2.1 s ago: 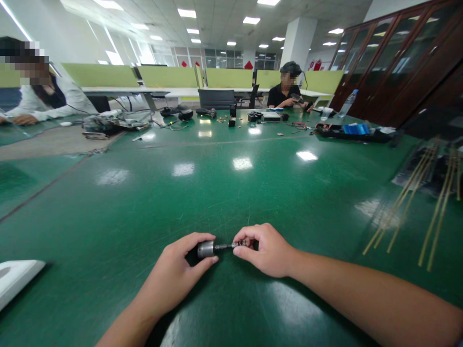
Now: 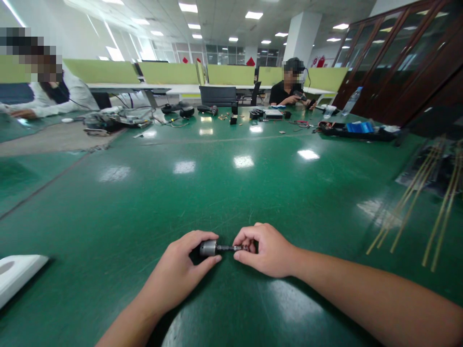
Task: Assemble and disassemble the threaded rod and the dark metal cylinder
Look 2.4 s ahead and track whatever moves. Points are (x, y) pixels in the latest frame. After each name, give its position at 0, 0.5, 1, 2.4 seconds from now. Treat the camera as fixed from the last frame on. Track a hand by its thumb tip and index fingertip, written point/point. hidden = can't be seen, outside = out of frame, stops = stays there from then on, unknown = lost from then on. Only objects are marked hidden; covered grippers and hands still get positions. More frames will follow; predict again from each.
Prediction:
left hand: (216, 256)/(218, 240) (215, 256)/(217, 239) (214, 254)/(215, 238) (213, 249)/(211, 233)

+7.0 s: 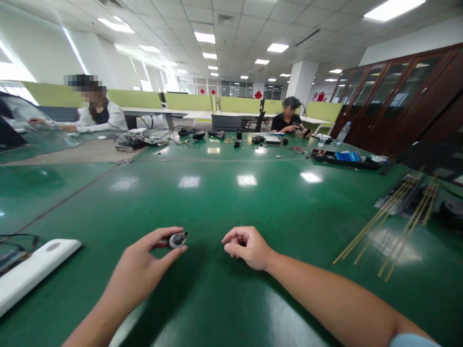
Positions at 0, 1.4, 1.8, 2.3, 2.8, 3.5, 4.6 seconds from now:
right hand: (224, 250)/(222, 244) (221, 271)/(217, 248) (216, 271)/(213, 254) (216, 268)/(211, 250) (216, 265)/(211, 259) (215, 265)/(214, 261) (220, 264)/(219, 260)

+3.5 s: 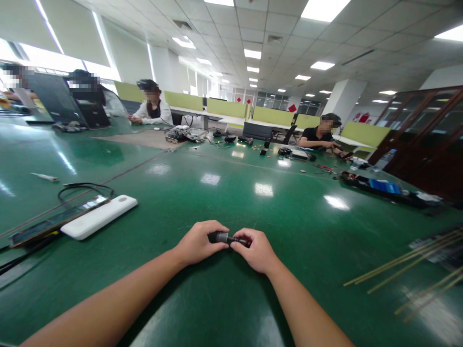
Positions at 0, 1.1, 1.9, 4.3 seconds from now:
dark metal cylinder with shaft: (222, 237) (222, 238) (221, 237) (86, 294)
small threaded metal rod: (242, 242) (242, 241) (246, 240) (241, 264)
left hand: (226, 245)/(229, 234) (226, 245)/(229, 233) (226, 244)/(228, 232) (209, 284)/(216, 251)
right hand: (234, 244)/(234, 242) (238, 245)/(237, 242) (241, 244)/(240, 241) (248, 273)/(237, 263)

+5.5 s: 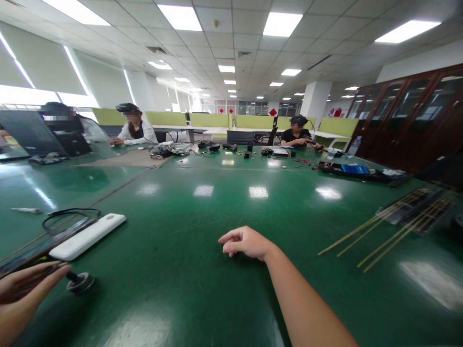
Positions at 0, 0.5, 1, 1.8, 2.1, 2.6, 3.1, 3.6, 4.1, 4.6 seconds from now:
dark metal cylinder with shaft: (80, 282) (127, 253) (156, 236) (216, 228) stops
right hand: (225, 251)/(220, 242) (226, 251)/(219, 242) (227, 244)/(223, 236) (229, 235)/(226, 221) (227, 236)/(225, 230) stops

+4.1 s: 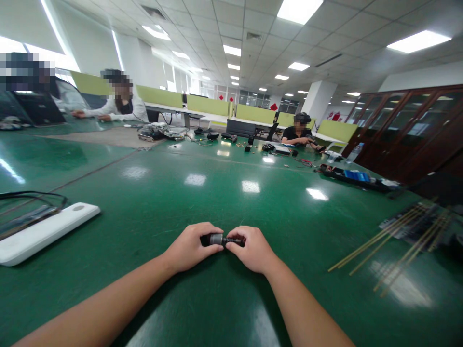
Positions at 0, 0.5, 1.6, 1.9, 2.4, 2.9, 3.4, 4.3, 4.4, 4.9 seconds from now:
right hand: (229, 244)/(227, 241) (229, 244)/(228, 241) (231, 244)/(230, 240) (233, 243)/(231, 239) (234, 242)/(232, 239) (235, 242)/(233, 239) (236, 243)/(234, 239) (238, 242)/(236, 238) stops

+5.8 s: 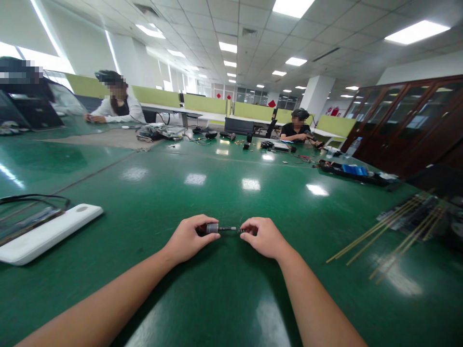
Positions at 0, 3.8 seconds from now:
dark metal cylinder with shaft: (213, 228) outside
right hand: (243, 235)/(240, 232) (238, 252)/(231, 241)

